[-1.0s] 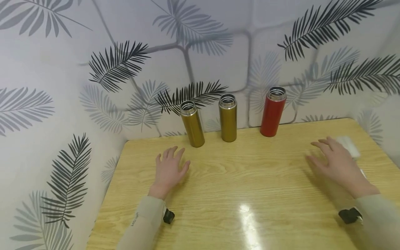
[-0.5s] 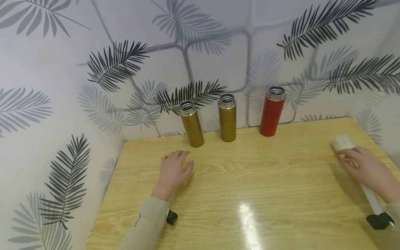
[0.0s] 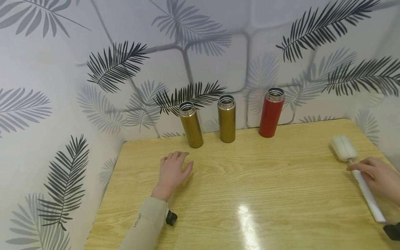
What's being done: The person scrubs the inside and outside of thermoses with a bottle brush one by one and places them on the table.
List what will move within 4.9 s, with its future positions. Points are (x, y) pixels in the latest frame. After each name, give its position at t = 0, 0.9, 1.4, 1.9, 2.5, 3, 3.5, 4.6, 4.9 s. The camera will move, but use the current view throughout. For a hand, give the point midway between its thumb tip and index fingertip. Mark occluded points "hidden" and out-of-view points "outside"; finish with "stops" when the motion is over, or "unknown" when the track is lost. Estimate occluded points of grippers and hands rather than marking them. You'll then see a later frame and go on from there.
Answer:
white sponge bottle brush: (359, 176) (349, 175) (343, 167) (347, 152) (341, 145) (336, 141) (326, 137) (320, 141) (323, 138)
gold thermos: (192, 126) (192, 126) (192, 126) (192, 126) (192, 126) (192, 126) (192, 127) (198, 132) (207, 140)
left hand: (192, 155) (189, 155) (189, 155) (187, 152) (188, 141) (186, 122) (188, 117) (199, 121) (209, 128)
right hand: (344, 167) (336, 172) (331, 164) (326, 153) (320, 146) (319, 142) (313, 136) (310, 132) (313, 130)

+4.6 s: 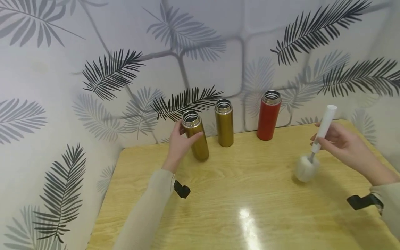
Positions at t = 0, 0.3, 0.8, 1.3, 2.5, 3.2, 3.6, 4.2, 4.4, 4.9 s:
white sponge bottle brush: (317, 144) (318, 141) (314, 140) (311, 133) (293, 106) (276, 92) (264, 99) (257, 98) (255, 99) (246, 104)
gold thermos: (196, 137) (205, 145) (222, 152) (233, 155) stops
left hand: (196, 125) (206, 132) (223, 141) (233, 146) stops
right hand: (307, 134) (310, 132) (307, 130) (302, 125) (290, 98) (278, 83) (266, 88) (259, 79) (258, 81) (245, 93)

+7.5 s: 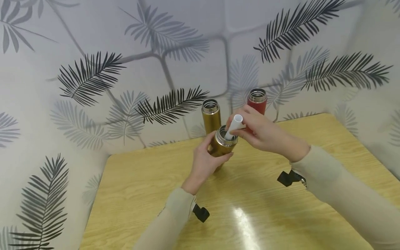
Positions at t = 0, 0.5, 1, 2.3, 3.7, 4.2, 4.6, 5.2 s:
white sponge bottle brush: (229, 135) (233, 129) (227, 133) (230, 134) (249, 118) (255, 115) (256, 113) (260, 110)
right hand: (229, 129) (239, 113) (228, 125) (239, 118) (259, 102) (268, 97) (269, 95) (273, 92)

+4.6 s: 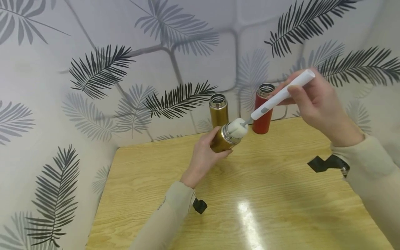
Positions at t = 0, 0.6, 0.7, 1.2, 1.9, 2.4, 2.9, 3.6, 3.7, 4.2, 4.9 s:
white sponge bottle brush: (266, 108) (270, 106) (270, 107) (272, 104) (299, 91) (270, 99) (273, 97) (284, 101) (285, 102) (285, 109) (274, 109)
gold thermos: (223, 140) (224, 140) (223, 140) (223, 137) (212, 139) (223, 140) (224, 140) (223, 138) (222, 137) (219, 136) (222, 143)
left hand: (227, 139) (227, 139) (227, 139) (226, 137) (216, 139) (222, 140) (224, 139) (226, 138) (225, 137) (221, 135) (227, 141)
right hand: (280, 90) (284, 87) (284, 87) (288, 85) (318, 72) (293, 83) (293, 82) (303, 85) (302, 87) (299, 91) (294, 89)

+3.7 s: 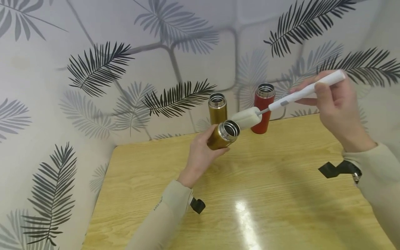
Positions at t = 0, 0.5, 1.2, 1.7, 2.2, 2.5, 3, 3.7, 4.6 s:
white sponge bottle brush: (284, 101) (284, 109) (273, 108) (277, 100) (281, 102) (286, 104) (288, 109) (290, 104) (266, 114)
gold thermos: (221, 136) (218, 135) (220, 142) (228, 143) (225, 142) (225, 141) (218, 139) (217, 148) (218, 150)
left hand: (224, 136) (220, 134) (226, 140) (229, 142) (225, 139) (225, 138) (219, 135) (215, 131) (210, 130)
right hand: (301, 87) (298, 91) (293, 89) (295, 85) (298, 88) (301, 90) (305, 92) (316, 91) (294, 114)

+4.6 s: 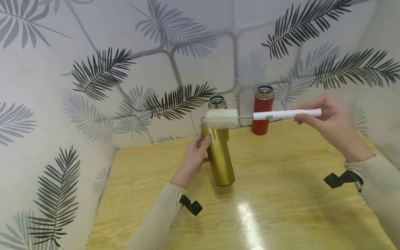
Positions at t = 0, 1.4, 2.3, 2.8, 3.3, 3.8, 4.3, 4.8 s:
white sponge bottle brush: (265, 115) (256, 131) (257, 148) (256, 129) (258, 156) (258, 140) (260, 125) (257, 136)
gold thermos: (219, 151) (218, 150) (214, 146) (218, 152) (209, 142) (216, 148) (218, 152) (218, 149)
left hand: (210, 132) (209, 130) (204, 127) (209, 131) (202, 125) (205, 128) (213, 134) (210, 132)
right hand: (293, 115) (267, 135) (266, 146) (267, 134) (267, 153) (268, 142) (270, 133) (268, 140)

